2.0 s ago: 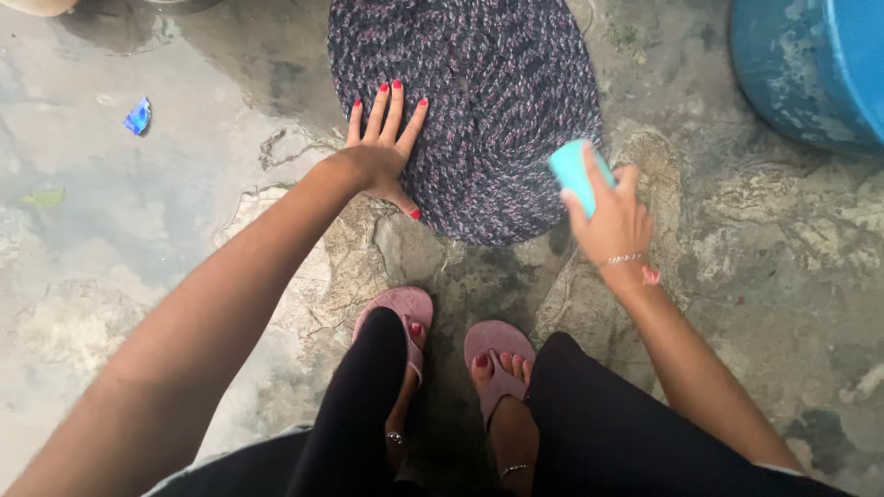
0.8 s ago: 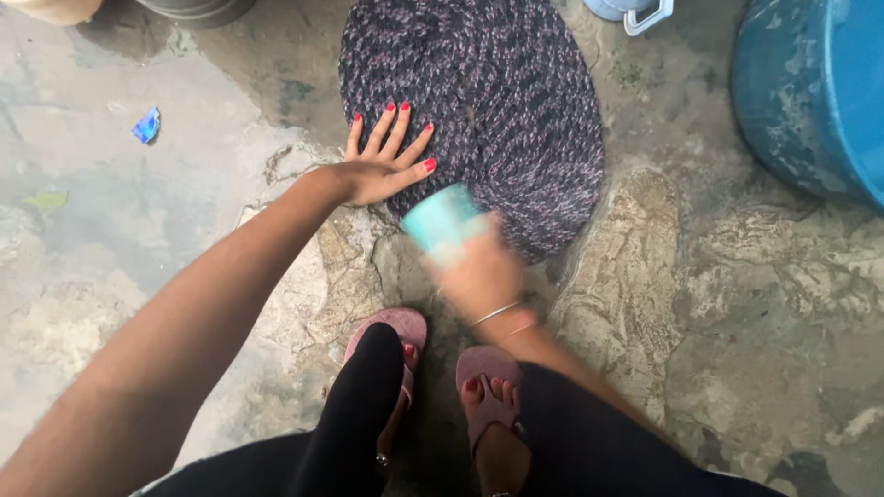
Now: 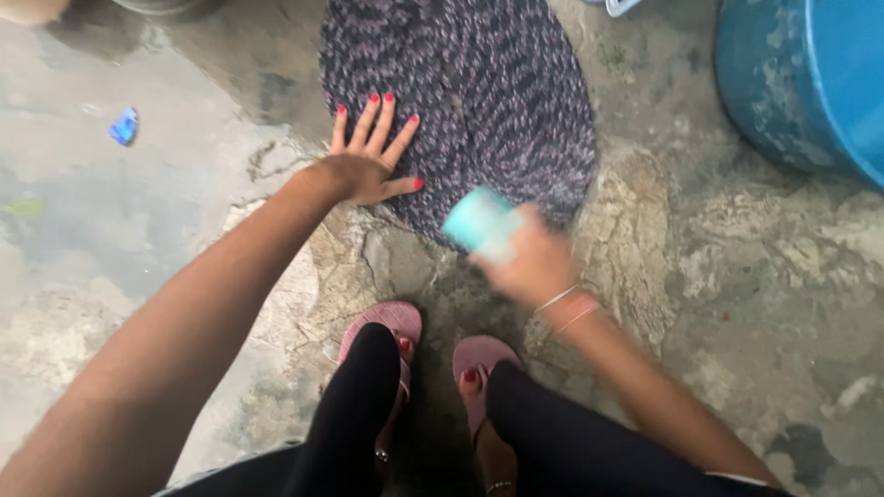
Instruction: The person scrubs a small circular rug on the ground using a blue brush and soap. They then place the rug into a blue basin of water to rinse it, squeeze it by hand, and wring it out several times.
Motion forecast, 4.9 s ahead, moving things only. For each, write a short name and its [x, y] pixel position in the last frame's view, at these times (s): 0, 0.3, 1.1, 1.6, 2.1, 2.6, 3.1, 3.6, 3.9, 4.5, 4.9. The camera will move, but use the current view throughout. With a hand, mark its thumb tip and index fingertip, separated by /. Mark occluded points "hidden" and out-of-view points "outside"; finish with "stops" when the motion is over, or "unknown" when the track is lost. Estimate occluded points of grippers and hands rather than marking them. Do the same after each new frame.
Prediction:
dark braided oval rug: [459, 105] [457, 101] [456, 108] [457, 108] [462, 107] [466, 110] [474, 101] [477, 101] [473, 100] [484, 107] [467, 70]
turquoise scrub brush: [485, 225] [459, 233] [599, 213] [603, 172] [551, 170] [587, 150] [620, 269] [685, 196] [659, 188] [623, 191] [701, 135]
left hand: [421, 190]/[416, 120] [413, 209]/[412, 115] [415, 211]/[414, 114] [417, 209]/[415, 111] [415, 213]/[419, 112] [419, 212]/[423, 112] [403, 134]/[373, 81] [371, 141]/[353, 130] [389, 173]/[371, 188] [386, 163]/[385, 137] outside
right hand: [484, 253]/[501, 217] [445, 270]/[455, 219] [569, 239]/[589, 194] [572, 190]/[602, 150] [530, 201]/[544, 151] [550, 168]/[571, 110] [573, 259]/[592, 201] [603, 148]/[610, 140] [583, 150]/[606, 142] [575, 195]/[605, 177] [642, 166]/[688, 152]

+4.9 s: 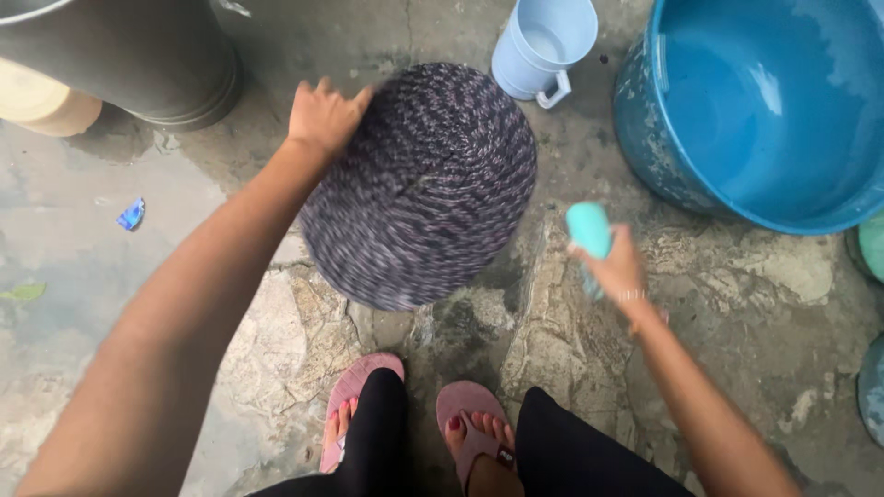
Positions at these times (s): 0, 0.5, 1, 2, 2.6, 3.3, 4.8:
dark braided oval rug: [421, 186] [418, 178] [397, 165] [397, 168] [433, 188] [446, 191] [443, 193]
turquoise scrub brush: [590, 242] [579, 187] [579, 187] [579, 187] [588, 196] [518, 250] [438, 304]
light blue plastic mug: [544, 44] [548, 28] [565, 153] [532, 13] [539, 48] [539, 48] hidden
left hand: [344, 122]/[362, 97] [295, 181]/[283, 179] [284, 132]/[280, 113] [336, 209]/[306, 153] [405, 284]/[360, 218] [402, 309]/[385, 207] [392, 318]/[384, 214]
right hand: [571, 251]/[605, 237] [536, 76]/[554, 43] [567, 168]/[592, 142] [532, 63]/[564, 9] [588, 219]/[595, 176] [502, 265]/[499, 224] [435, 329]/[457, 302]

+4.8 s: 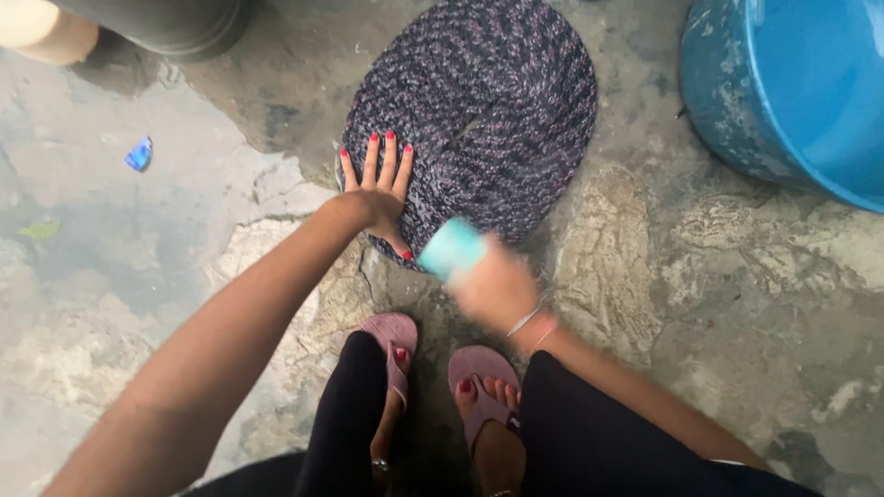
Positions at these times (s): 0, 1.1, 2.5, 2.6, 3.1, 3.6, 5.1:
turquoise scrub brush: [453, 250] [477, 264] [460, 268] [542, 180] [551, 198] [549, 187] [607, 137]
right hand: [452, 277]/[478, 250] [485, 299]/[492, 274] [476, 292]/[479, 265] [537, 202]/[572, 176] [545, 223]/[577, 190] [536, 217]/[562, 181] [581, 163]/[601, 120]

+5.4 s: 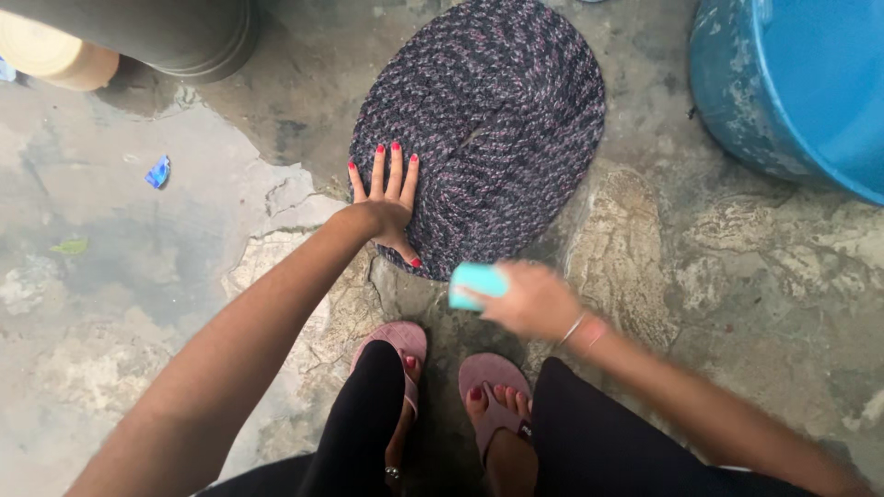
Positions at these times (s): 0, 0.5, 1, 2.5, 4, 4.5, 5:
turquoise scrub brush: [479, 287] [495, 263] [507, 244] [464, 276] [496, 284] [497, 241] [508, 195]
right hand: [479, 312]/[459, 285] [500, 284]/[498, 254] [513, 270]/[528, 246] [476, 290]/[476, 268] [508, 296]/[509, 268] [503, 270]/[500, 254] [505, 223]/[534, 193]

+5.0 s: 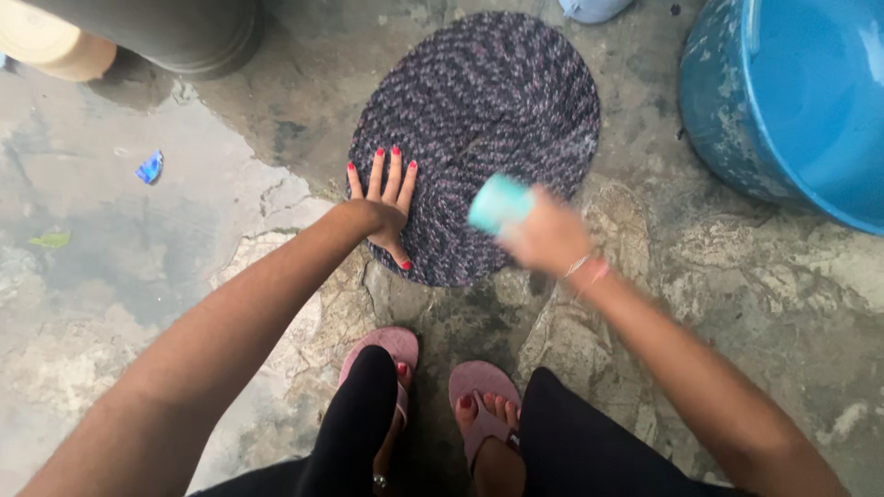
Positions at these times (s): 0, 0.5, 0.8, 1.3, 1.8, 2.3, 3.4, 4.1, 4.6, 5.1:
turquoise scrub brush: [503, 207] [529, 163] [507, 179] [544, 160] [585, 154] [580, 158] [611, 197] [479, 277] [489, 255] [498, 242]
right hand: [499, 234]/[529, 207] [512, 198]/[516, 152] [498, 205]/[524, 170] [521, 186]/[533, 139] [571, 175]/[582, 131] [555, 190]/[566, 153] [585, 231]/[612, 200] [488, 304]/[480, 263] [493, 289]/[495, 252] [490, 282]/[491, 240]

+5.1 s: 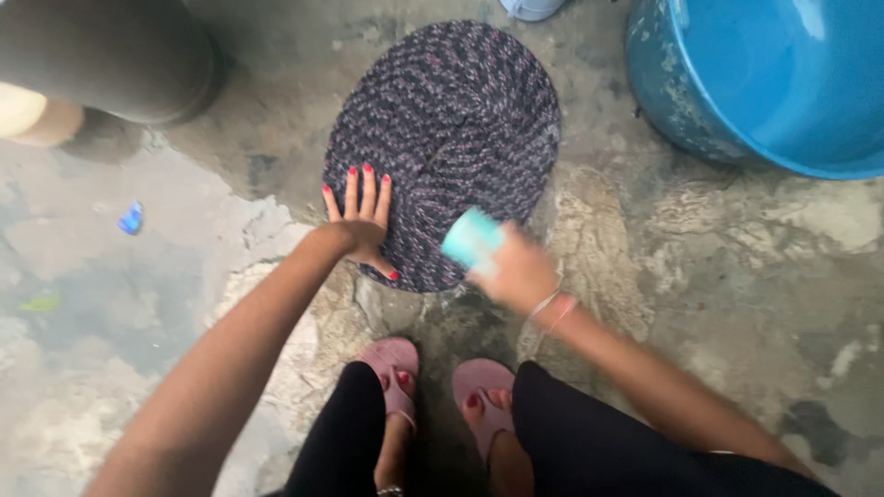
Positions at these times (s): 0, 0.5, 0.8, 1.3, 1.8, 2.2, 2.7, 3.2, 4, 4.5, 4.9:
turquoise scrub brush: [474, 242] [473, 229] [522, 175] [514, 188] [496, 230] [488, 253] [532, 194] [548, 145] [460, 249] [504, 179] [542, 150]
right hand: [472, 281]/[467, 240] [470, 267]/[494, 234] [514, 207]/[511, 175] [511, 218]/[535, 181] [497, 262]/[513, 232] [483, 284]/[512, 254] [523, 222]/[531, 180] [532, 168]/[542, 126] [457, 288]/[471, 246] [489, 208]/[527, 176] [532, 186]/[549, 148]

